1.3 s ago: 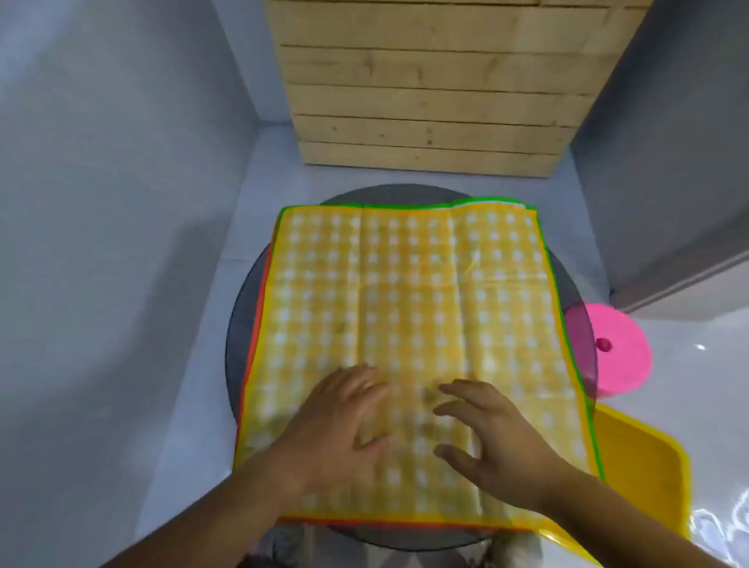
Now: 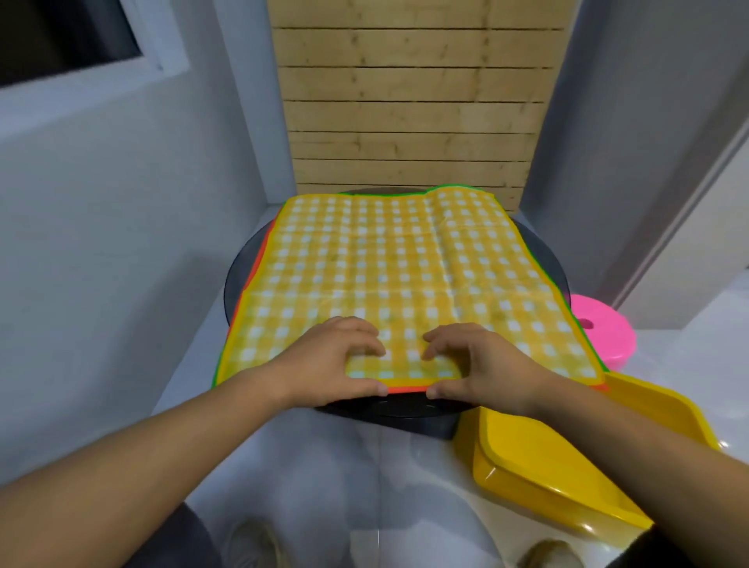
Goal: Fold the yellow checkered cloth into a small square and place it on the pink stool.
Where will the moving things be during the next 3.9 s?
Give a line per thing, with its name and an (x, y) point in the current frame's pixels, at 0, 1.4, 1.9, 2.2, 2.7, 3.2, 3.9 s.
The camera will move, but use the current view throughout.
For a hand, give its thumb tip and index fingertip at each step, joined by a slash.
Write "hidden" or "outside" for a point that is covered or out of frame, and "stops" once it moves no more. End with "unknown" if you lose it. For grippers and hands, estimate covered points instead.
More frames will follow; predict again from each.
yellow checkered cloth: (398, 272) (398, 256) (404, 250) (397, 267) (398, 282) (392, 285) (401, 261)
left hand: (389, 390)/(388, 352) (373, 285)/(372, 294) (371, 206)/(361, 216) (371, 230)/(366, 236) (367, 239)/(366, 232) (368, 240)/(364, 227) (379, 212)/(371, 210)
right hand: (426, 397)/(421, 358) (465, 284)/(461, 290) (447, 198)/(445, 206) (440, 229)/(436, 236) (423, 195)/(425, 198) (414, 194)/(423, 194) (425, 165)/(432, 170)

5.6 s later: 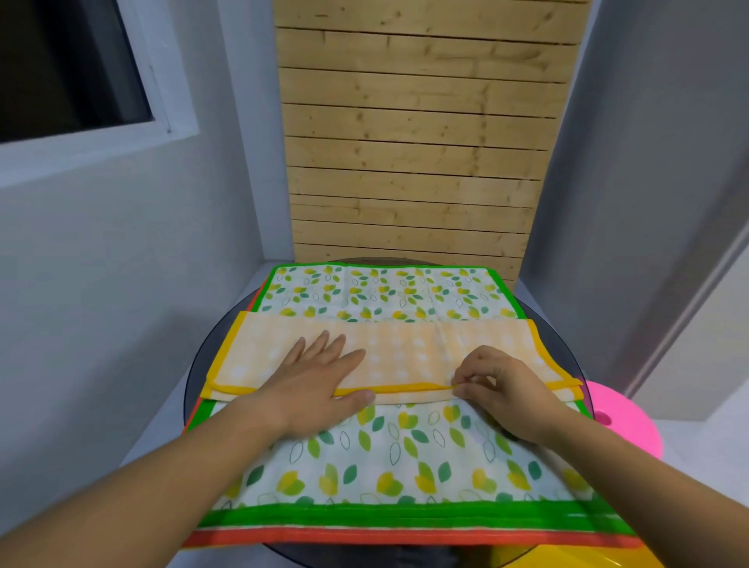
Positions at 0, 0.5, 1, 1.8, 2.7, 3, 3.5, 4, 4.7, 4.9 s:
yellow checkered cloth: (394, 357) (396, 363) (406, 366) (402, 366) (388, 369) (396, 372) (389, 373) (382, 376) (399, 389) (397, 391)
left hand: (370, 392)/(367, 346) (374, 407)/(388, 377) (318, 371)/(288, 338) (316, 344)/(273, 322) (400, 377)/(396, 350) (398, 366)/(394, 359) (387, 352)/(378, 321) (366, 345)/(338, 339) (388, 416)/(348, 354) (401, 491)/(406, 429)
right hand: (455, 388)/(455, 393) (394, 406)/(393, 360) (403, 396)/(403, 360) (402, 397)/(400, 361) (488, 381)/(506, 355) (432, 355)/(437, 325) (475, 341)/(497, 330) (451, 350)/(457, 357) (439, 447)/(435, 414) (437, 452)/(434, 409)

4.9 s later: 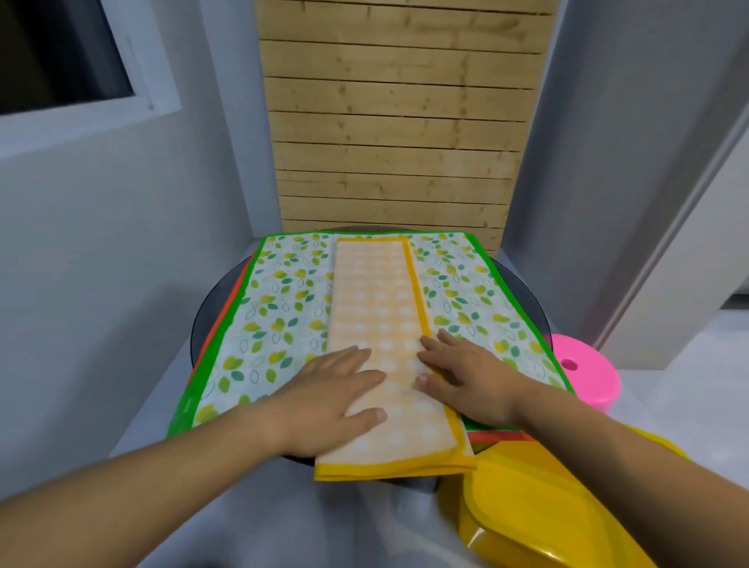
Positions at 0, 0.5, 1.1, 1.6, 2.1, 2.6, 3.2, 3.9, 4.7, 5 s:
yellow checkered cloth: (380, 330) (378, 337) (376, 339) (376, 335) (382, 298) (388, 311) (382, 312) (386, 315) (382, 312) (380, 305)
left hand: (384, 407)/(388, 363) (377, 417)/(385, 367) (377, 419)/(383, 368) (326, 312)/(360, 348) (341, 334)/(352, 331) (349, 335)/(351, 338) (388, 367)/(376, 326) (358, 375)/(371, 338) (377, 392)/(366, 330) (375, 374)/(364, 317)
right hand: (415, 377)/(413, 348) (414, 490)/(421, 451) (403, 501)/(419, 461) (406, 421)/(417, 416) (406, 267)/(417, 276) (438, 338)/(437, 316) (399, 366)/(424, 345) (441, 371)/(435, 348) (419, 369)/(423, 369) (425, 342)/(421, 340)

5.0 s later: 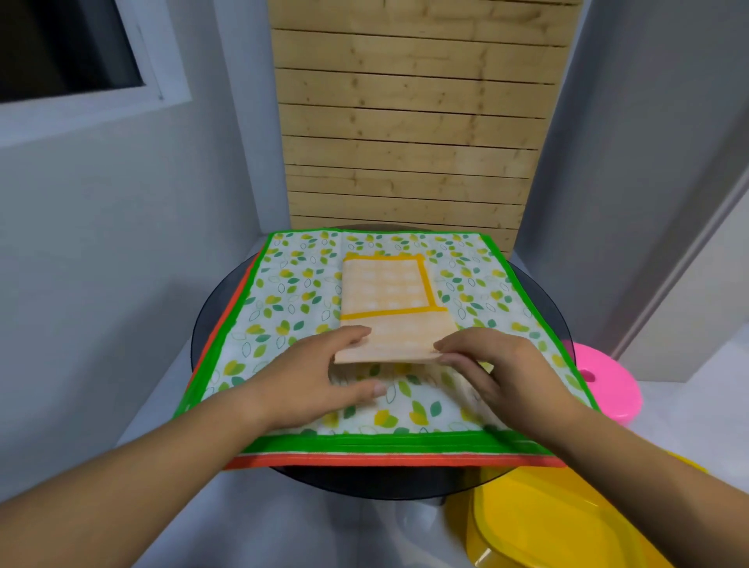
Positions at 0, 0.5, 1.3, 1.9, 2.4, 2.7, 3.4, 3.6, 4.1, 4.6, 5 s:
yellow checkered cloth: (392, 310) (394, 292) (388, 308) (389, 311) (392, 312) (390, 311) (399, 314) (429, 307) (708, 374) (677, 403) (599, 369)
left hand: (385, 386)/(374, 322) (350, 310)/(358, 315) (390, 323)/(360, 302) (378, 331)/(360, 297) (349, 335)/(345, 298) (353, 311)/(341, 292) (353, 310)/(349, 297) (377, 303)/(375, 288) (645, 360)/(632, 336) (661, 404)/(640, 375) (602, 377)/(574, 354)
right hand: (441, 354)/(436, 350) (443, 256)/(455, 243) (410, 324)/(428, 317) (425, 327)/(436, 317) (446, 327)/(434, 309) (443, 310)/(443, 291) (439, 303)/(449, 281) (476, 299)/(486, 273) outside (737, 406)/(728, 399) (636, 373)/(635, 370)

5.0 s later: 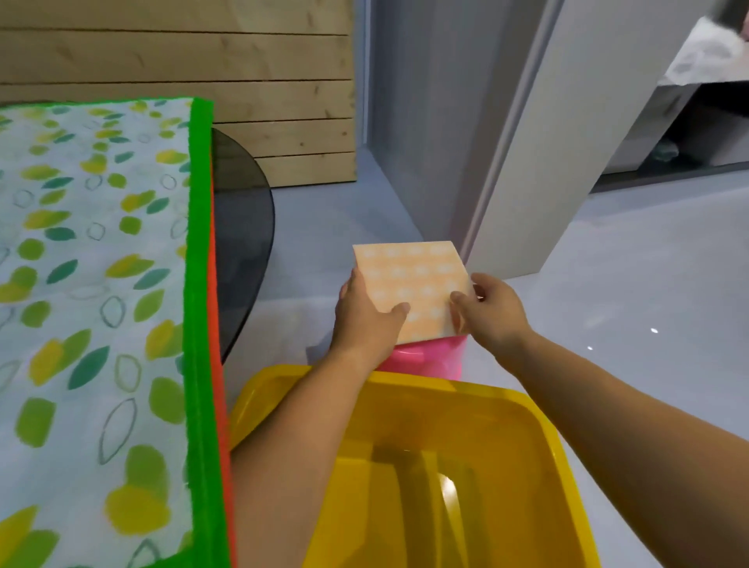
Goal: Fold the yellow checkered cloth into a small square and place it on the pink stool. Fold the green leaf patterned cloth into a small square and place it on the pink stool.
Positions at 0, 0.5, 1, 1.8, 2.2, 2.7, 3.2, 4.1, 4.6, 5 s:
green leaf patterned cloth: (82, 281) (82, 281) (82, 281) (82, 281) (77, 279) (69, 276) (62, 275) (134, 294) (160, 281) (168, 280)
left hand: (409, 305)/(379, 275) (414, 300)/(366, 271) (497, 321)/(417, 260) unknown
right hand: (455, 287)/(459, 281) (464, 304)/(472, 287) (583, 279)/(557, 261) unknown

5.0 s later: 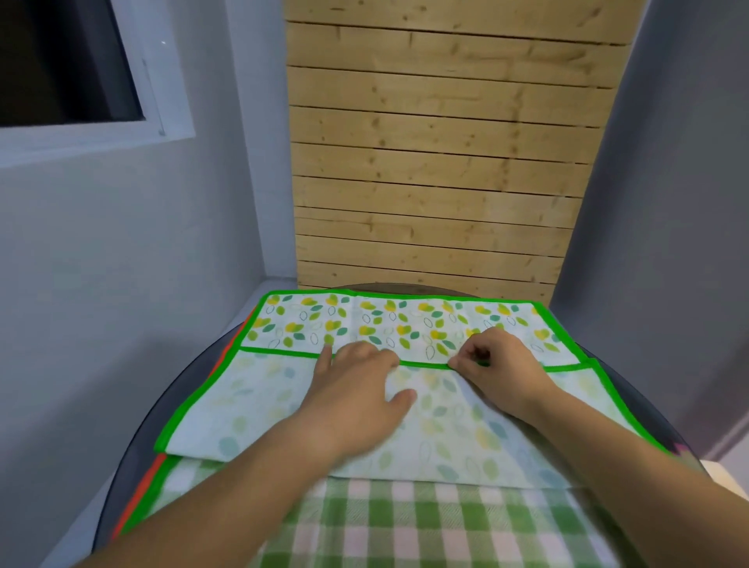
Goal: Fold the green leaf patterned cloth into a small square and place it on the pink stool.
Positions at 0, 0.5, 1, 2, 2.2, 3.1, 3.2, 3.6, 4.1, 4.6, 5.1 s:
green leaf patterned cloth: (415, 404) (416, 400) (417, 393) (402, 391) (402, 391) (409, 394) (412, 410) (418, 473) (402, 482) (410, 485) (442, 491)
left hand: (415, 383)/(400, 355) (421, 472)/(396, 408) (387, 460)/(358, 401) (403, 442)/(391, 390) (408, 444)/(393, 390) (430, 471)/(399, 404) (432, 490)/(401, 416) (446, 553)/(413, 449) (443, 533)/(409, 431) (436, 529)/(404, 427) outside/(457, 449)
right hand: (447, 359)/(460, 368) (447, 491)/(444, 445) (430, 466)/(449, 410) (467, 465)/(474, 408) (537, 464)/(532, 413) (499, 492)/(498, 505) (511, 532)/(510, 547) outside (441, 354)/(456, 335) (450, 324)/(468, 328) (524, 468)/(536, 471)

